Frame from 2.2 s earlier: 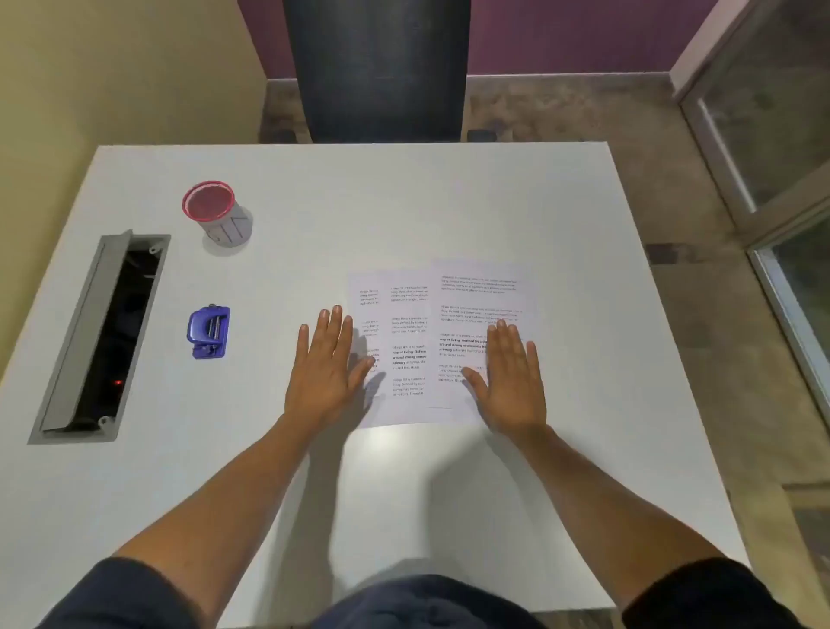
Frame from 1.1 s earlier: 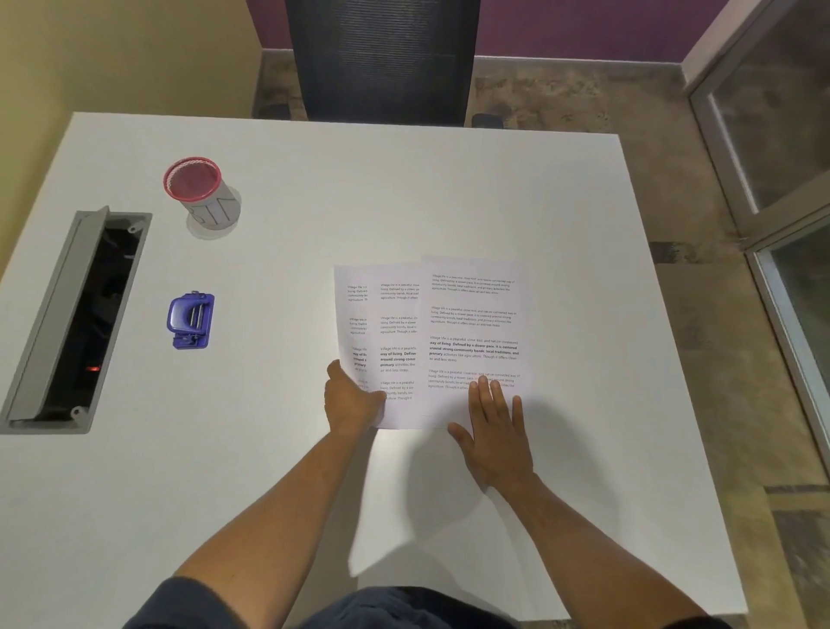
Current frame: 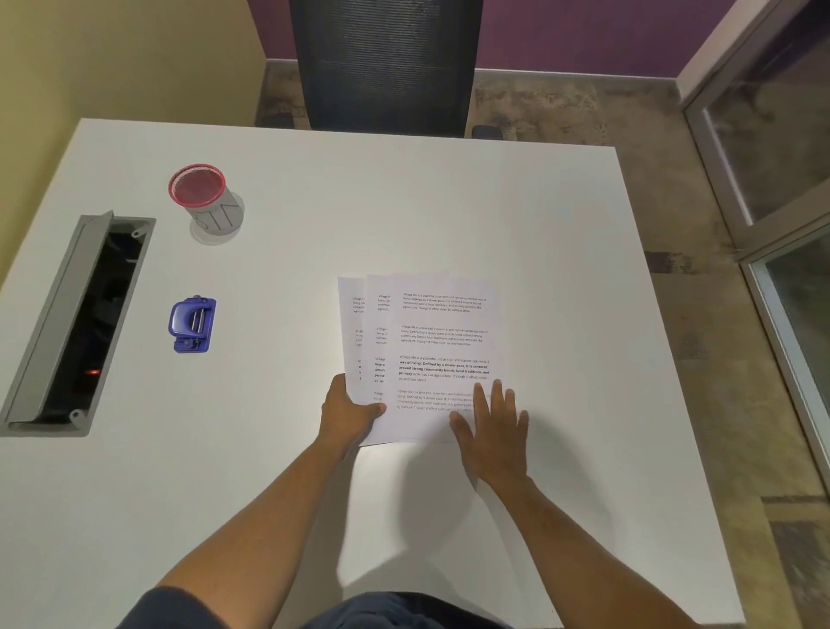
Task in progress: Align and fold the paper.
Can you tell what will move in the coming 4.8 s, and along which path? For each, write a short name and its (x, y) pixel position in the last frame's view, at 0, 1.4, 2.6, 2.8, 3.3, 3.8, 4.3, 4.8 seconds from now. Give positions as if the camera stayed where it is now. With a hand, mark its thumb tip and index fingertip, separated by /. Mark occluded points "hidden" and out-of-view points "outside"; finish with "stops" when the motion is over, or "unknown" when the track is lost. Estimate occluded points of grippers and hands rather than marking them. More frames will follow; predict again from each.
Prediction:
stack of printed white paper sheets: (423, 358) (416, 420) (423, 349) (419, 358) (413, 346) (417, 325) (432, 339) (409, 353)
left hand: (383, 407)/(360, 382) (361, 462)/(351, 416) (369, 362)/(354, 338) (370, 370)/(355, 346) (369, 349)/(358, 326) (368, 350)/(348, 312) (326, 354)/(312, 330) (329, 355)/(319, 339)
right hand: (457, 416)/(480, 387) (460, 428)/(461, 402) (470, 360)/(477, 339) (464, 383)/(468, 342) (469, 369)/(511, 325) (482, 382)/(487, 355) (514, 365)/(514, 349) (489, 368)/(496, 350)

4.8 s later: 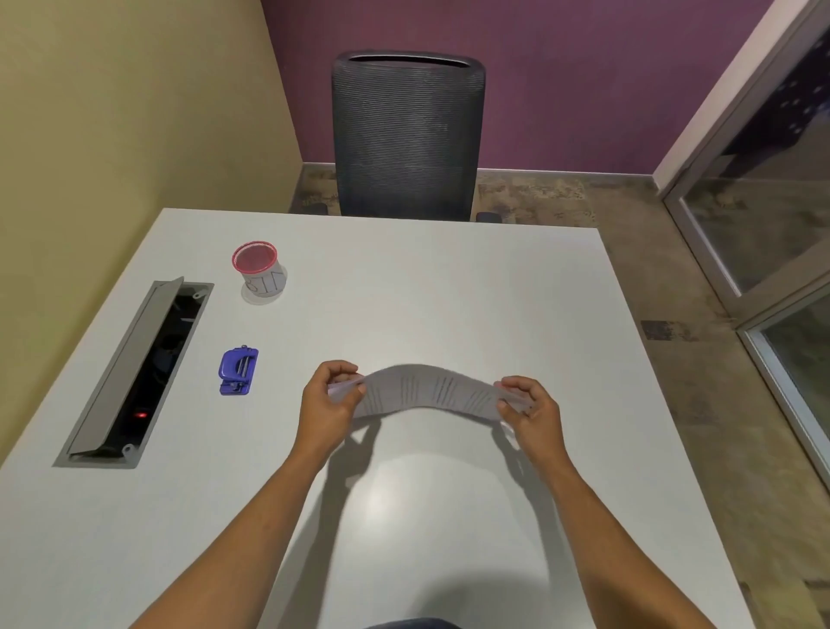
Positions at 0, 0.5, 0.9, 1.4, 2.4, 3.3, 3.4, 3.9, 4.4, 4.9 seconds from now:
stack of printed white paper sheets: (428, 388) (433, 389) (441, 387) (461, 372) (428, 376) (418, 348) (411, 342) (412, 393) (435, 378) (431, 405)
left hand: (361, 388)/(355, 372) (363, 386)/(354, 365) (362, 381)/(363, 375) (379, 394)/(375, 380) (388, 379)/(373, 352) (380, 365)/(369, 344) (381, 365)/(369, 342) (402, 383)/(394, 360) (376, 387)/(368, 362) (363, 394)/(357, 377)
right hand: (497, 403)/(502, 386) (503, 404)/(503, 392) (507, 399)/(525, 381) (504, 389)/(506, 371) (471, 381)/(477, 359) (485, 404)/(534, 375) (495, 407)/(533, 386) (471, 422)/(450, 430) (495, 407)/(496, 389) (503, 407)/(504, 387)

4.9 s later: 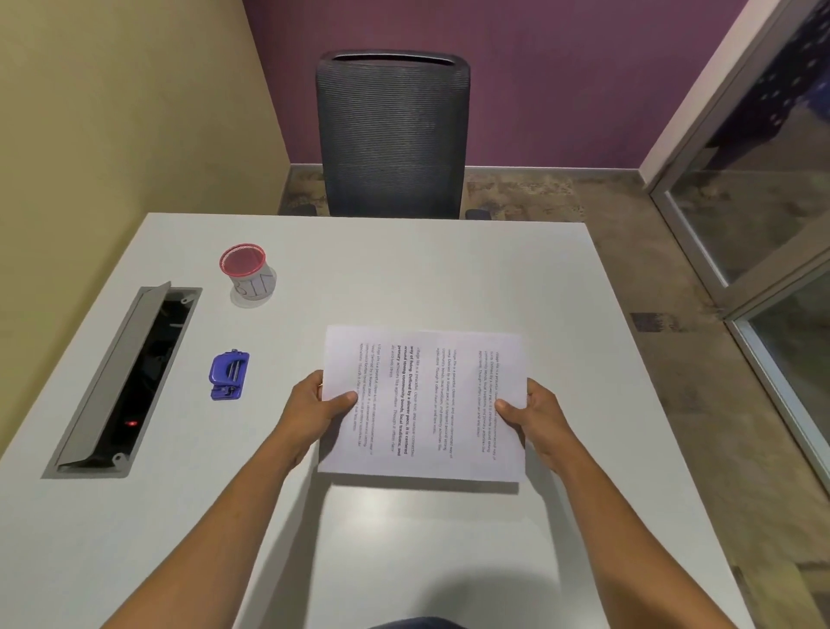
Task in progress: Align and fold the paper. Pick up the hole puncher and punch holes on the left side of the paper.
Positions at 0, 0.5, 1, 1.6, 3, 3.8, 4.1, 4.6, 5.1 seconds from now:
stack of printed white paper sheets: (424, 403) (418, 386) (423, 387) (438, 370) (427, 420) (438, 422) (450, 428) stops
blue hole puncher: (228, 374) (228, 374) (228, 374) (228, 374) (228, 362) (320, 383) (372, 394) (385, 395) (386, 397)
left hand: (355, 394)/(349, 378) (353, 394)/(344, 376) (359, 396)/(355, 383) (372, 392)/(369, 375) (248, 370)/(217, 356) (318, 388)/(317, 373) (370, 402)/(371, 385) (384, 405)/(385, 389) (379, 398)/(375, 397)
right hand: (495, 402)/(495, 382) (488, 399)/(491, 383) (488, 400)/(489, 388) (490, 405)/(481, 397) (460, 411)/(457, 400) (470, 413)/(466, 404) (481, 418)/(478, 409) (487, 420)/(483, 409) (482, 415)/(479, 404)

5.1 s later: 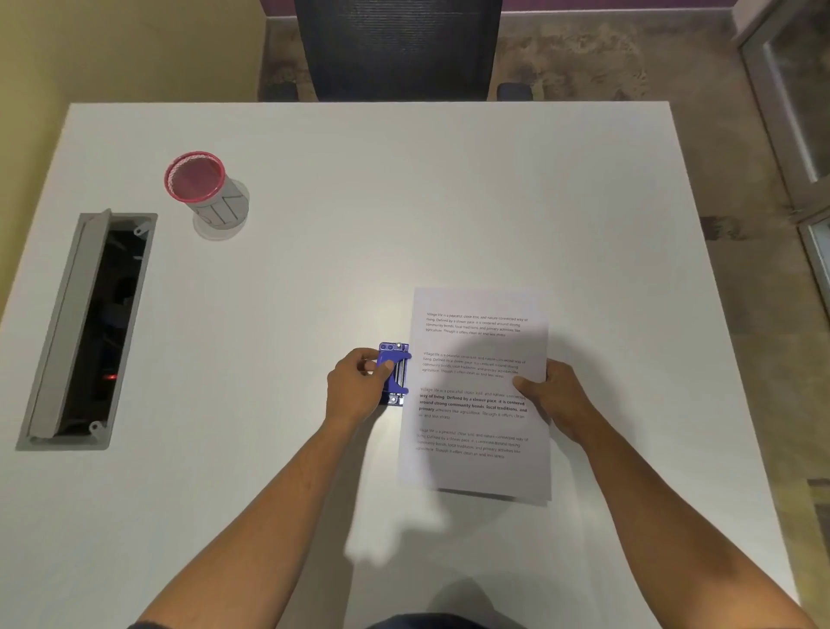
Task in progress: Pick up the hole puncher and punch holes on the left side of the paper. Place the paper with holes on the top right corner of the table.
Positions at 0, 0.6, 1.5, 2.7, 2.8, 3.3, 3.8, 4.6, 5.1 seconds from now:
stack of printed white paper sheets: (476, 392) (471, 378) (466, 372) (463, 369) (463, 369) (463, 374) (504, 380) (509, 446) (579, 427)
left hand: (386, 361)/(381, 359) (392, 364)/(388, 367) (388, 333)/(377, 353) (363, 340)/(366, 335) (365, 339)/(366, 335) (376, 325)/(374, 345) (383, 325)/(374, 342) (452, 402)/(454, 371) (498, 384)/(493, 361)
right hand: (512, 380)/(508, 365) (507, 368)/(501, 352) (500, 364)/(494, 347) (498, 363)/(495, 347) (498, 362)/(495, 346) (500, 362)/(495, 348) (537, 368)/(532, 354) (553, 417)/(551, 388) (601, 429)/(608, 409)

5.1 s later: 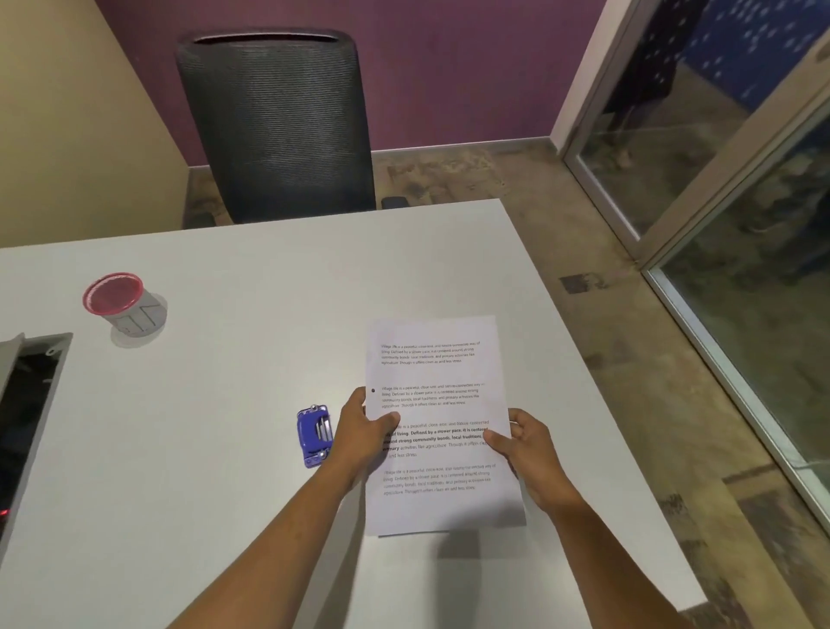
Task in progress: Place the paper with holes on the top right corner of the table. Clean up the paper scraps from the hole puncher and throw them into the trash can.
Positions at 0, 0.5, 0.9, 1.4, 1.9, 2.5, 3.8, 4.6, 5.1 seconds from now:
stack of printed white paper sheets: (440, 420) (492, 346) (495, 290) (483, 254) (481, 250) stops
blue hole puncher: (315, 434) (315, 434) (315, 434) hidden hidden hidden (320, 426) (320, 435) (296, 441)
left hand: (395, 416)/(387, 396) (453, 338)/(436, 321) (462, 283)/(450, 267) (456, 251)/(442, 236) (450, 248)/(445, 245) (455, 242)/(450, 251) (334, 433)/(323, 415) (303, 446)/(308, 446) (274, 452)/(282, 450)
right hand: (483, 435)/(486, 419) (531, 349)/(531, 337) (529, 296)/(530, 287) (515, 255)/(519, 243) (517, 251)/(522, 239) (522, 244)/(523, 238) (393, 435)/(407, 405) (375, 496)/(383, 450) (373, 495)/(384, 449)

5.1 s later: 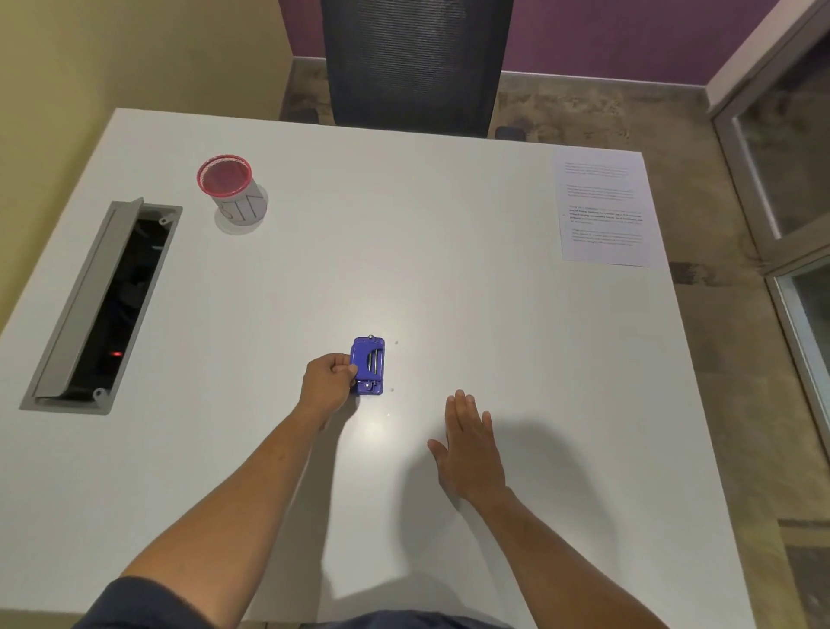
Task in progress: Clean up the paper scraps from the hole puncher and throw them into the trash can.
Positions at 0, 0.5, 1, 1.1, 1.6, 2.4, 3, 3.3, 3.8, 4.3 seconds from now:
left hand: (349, 371)/(357, 370) (344, 369)/(354, 367) (348, 356)/(342, 351) (362, 361)/(357, 355) (386, 393)/(381, 393) (386, 392)/(385, 393) (371, 393)/(376, 399) (374, 388)/(377, 396) (376, 393)/(383, 394) (409, 358)/(419, 365)
right hand: (434, 437)/(453, 396) (433, 436)/(453, 396) (429, 380)/(430, 371) (423, 366)/(423, 363) (407, 348)/(411, 357) (406, 349)/(403, 352) (408, 348)/(401, 344) (406, 346)/(401, 341) (429, 373)/(421, 383) (419, 365)/(411, 376)

